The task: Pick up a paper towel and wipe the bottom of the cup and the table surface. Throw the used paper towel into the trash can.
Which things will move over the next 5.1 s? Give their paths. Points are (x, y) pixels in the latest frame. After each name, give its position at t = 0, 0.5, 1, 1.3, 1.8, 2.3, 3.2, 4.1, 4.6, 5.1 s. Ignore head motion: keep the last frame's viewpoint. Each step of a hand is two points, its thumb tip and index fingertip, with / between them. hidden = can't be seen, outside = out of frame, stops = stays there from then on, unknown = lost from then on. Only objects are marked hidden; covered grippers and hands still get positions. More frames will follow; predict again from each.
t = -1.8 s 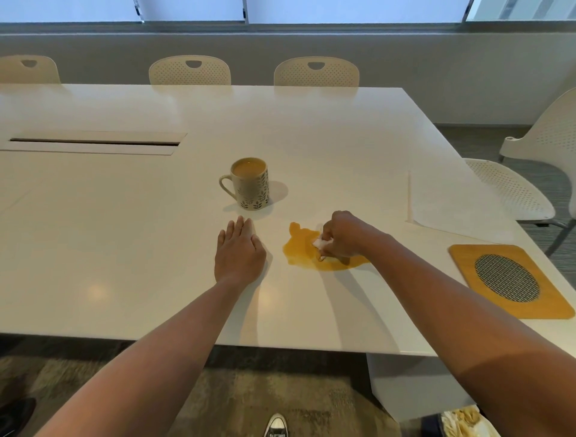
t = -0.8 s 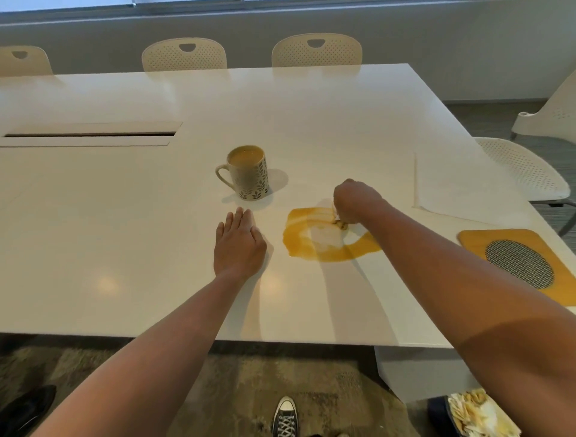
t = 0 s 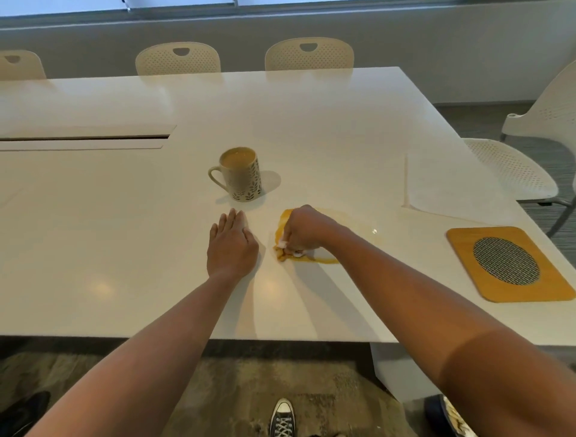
crumpled, stained paper towel: (285, 250) (290, 215) (357, 227) (365, 243) (339, 258) (293, 249) (337, 200) (413, 185) (463, 176) (539, 202)
left hand: (242, 228)/(237, 209) (242, 229)/(238, 209) (243, 228)/(239, 209) (242, 229)/(238, 210) (240, 234)/(237, 214) (242, 241)/(236, 221) (278, 223)/(283, 211) (385, 196)/(389, 179) (431, 182)/(437, 165) (504, 203)/(512, 186)
right hand: (290, 242)/(290, 239) (298, 210)/(296, 207) (359, 216)/(355, 212) (366, 232)/(371, 236) (338, 253)/(341, 251) (298, 246)/(297, 235) (338, 205)/(334, 201) (417, 194)/(412, 185) (464, 183)/(464, 176) (539, 211)/(540, 203)

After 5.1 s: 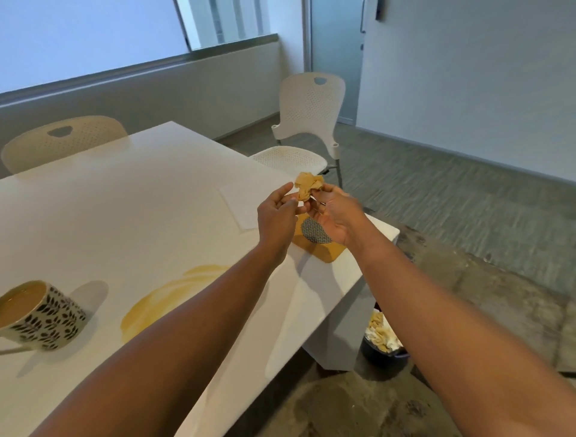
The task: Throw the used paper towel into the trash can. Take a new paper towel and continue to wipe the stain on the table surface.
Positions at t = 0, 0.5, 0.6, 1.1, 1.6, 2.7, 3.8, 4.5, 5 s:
crumpled, stained paper towel: (308, 185) (365, 187) (376, 189) (425, 194) (457, 221) hidden hidden hidden hidden
white paper towel: (252, 198) (252, 198) (252, 198) (252, 198) (252, 198) (252, 198) (252, 198) (252, 201) (237, 212)
left hand: (292, 196)/(289, 182) (349, 198)/(348, 184) (362, 202)/(362, 187) (414, 211)/(410, 196) (446, 235)/(441, 225) (429, 217)/(417, 208) (282, 179)/(282, 172) (253, 217)/(247, 208) (232, 206)/(231, 206)
right hand: (311, 190)/(309, 184) (368, 194)/(367, 187) (379, 196)/(378, 189) (426, 200)/(425, 193) (458, 230)/(465, 223) (431, 225)/(433, 222) (297, 177)/(299, 172) (267, 212)/(263, 195) (247, 202)/(251, 200)

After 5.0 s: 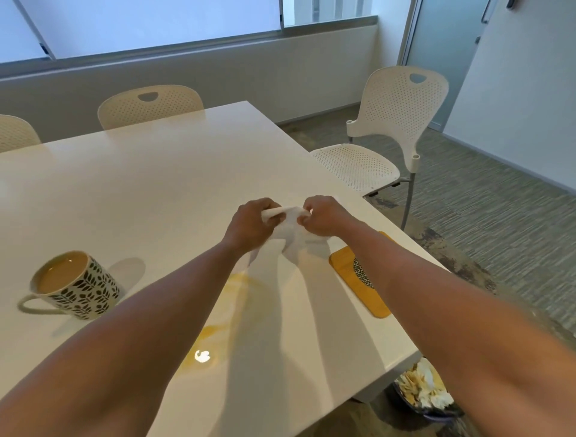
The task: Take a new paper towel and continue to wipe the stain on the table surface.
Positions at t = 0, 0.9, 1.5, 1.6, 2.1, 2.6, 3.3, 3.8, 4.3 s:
white paper towel: (286, 223) (261, 239) (242, 256) (248, 248) (234, 252) (213, 272) (209, 292) (271, 287) (236, 304)
left hand: (282, 217)/(281, 216) (239, 236)/(246, 225) (181, 266)/(179, 270) (155, 274)/(156, 280) (90, 336)/(102, 327) (93, 347)/(97, 324) stops
right hand: (300, 216)/(305, 213) (250, 227)/(262, 228) (249, 262)/(247, 253) (240, 270)/(246, 258) (224, 280)/(221, 255) (231, 281)/(213, 279) (216, 295)/(212, 300) (269, 293)/(258, 287) (225, 311)/(223, 303)

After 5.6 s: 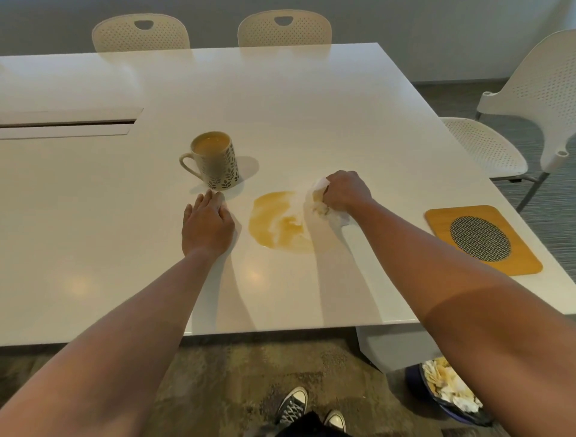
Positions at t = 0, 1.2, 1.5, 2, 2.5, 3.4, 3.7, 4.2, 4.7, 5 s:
white paper towel: (326, 202) (299, 192) (285, 185) (262, 197) (306, 186) (307, 201) (309, 189) (304, 197) (289, 202) (283, 211)
right hand: (330, 195)/(326, 189) (308, 188)/(303, 187) (297, 189)/(292, 190) (279, 205)/(271, 205) (313, 180)/(315, 175) (313, 198)/(311, 193) (307, 190)/(303, 184) (318, 196)/(311, 190) (308, 190)/(296, 185) (286, 197)/(292, 195)

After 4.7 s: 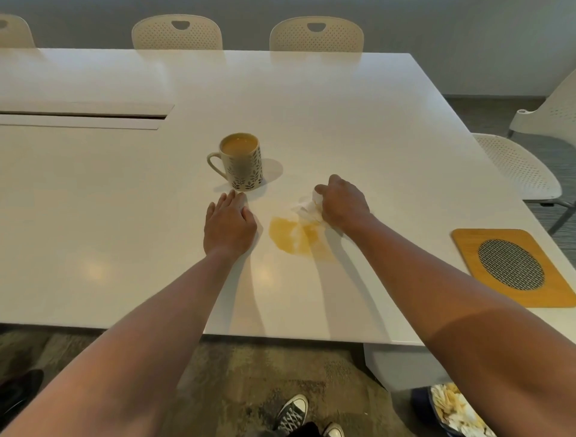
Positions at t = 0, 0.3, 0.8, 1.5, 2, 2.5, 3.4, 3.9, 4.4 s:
white paper towel: (311, 208) (305, 217) (312, 215) (300, 215) (283, 213) (288, 212) (292, 203) (308, 214) (313, 236)
right hand: (332, 198)/(320, 192) (309, 203)/(315, 201) (322, 215)/(319, 215) (320, 220)/(319, 219) (292, 210)/(283, 211) (297, 205)/(287, 202) (302, 206)/(290, 202) (320, 207)/(318, 214) (315, 220)/(313, 234)

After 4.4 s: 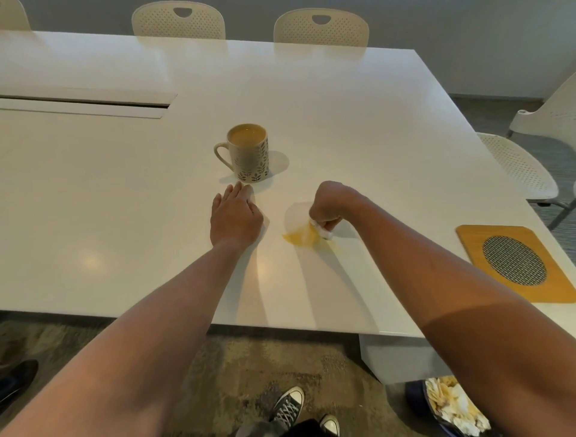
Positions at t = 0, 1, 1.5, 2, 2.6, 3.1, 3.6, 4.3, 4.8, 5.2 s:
white paper towel: (321, 229) (306, 191) (315, 200) (306, 200) (332, 221) (321, 251) (291, 212) (292, 223) (297, 231) (333, 221)
right hand: (323, 213)/(321, 227) (313, 196)/(304, 180) (311, 200)/(315, 206) (304, 201)/(304, 191) (335, 217)/(330, 213) (327, 249)/(319, 241) (296, 211)/(291, 206) (294, 226)/(290, 218) (299, 233)/(295, 227) (336, 214)/(336, 212)

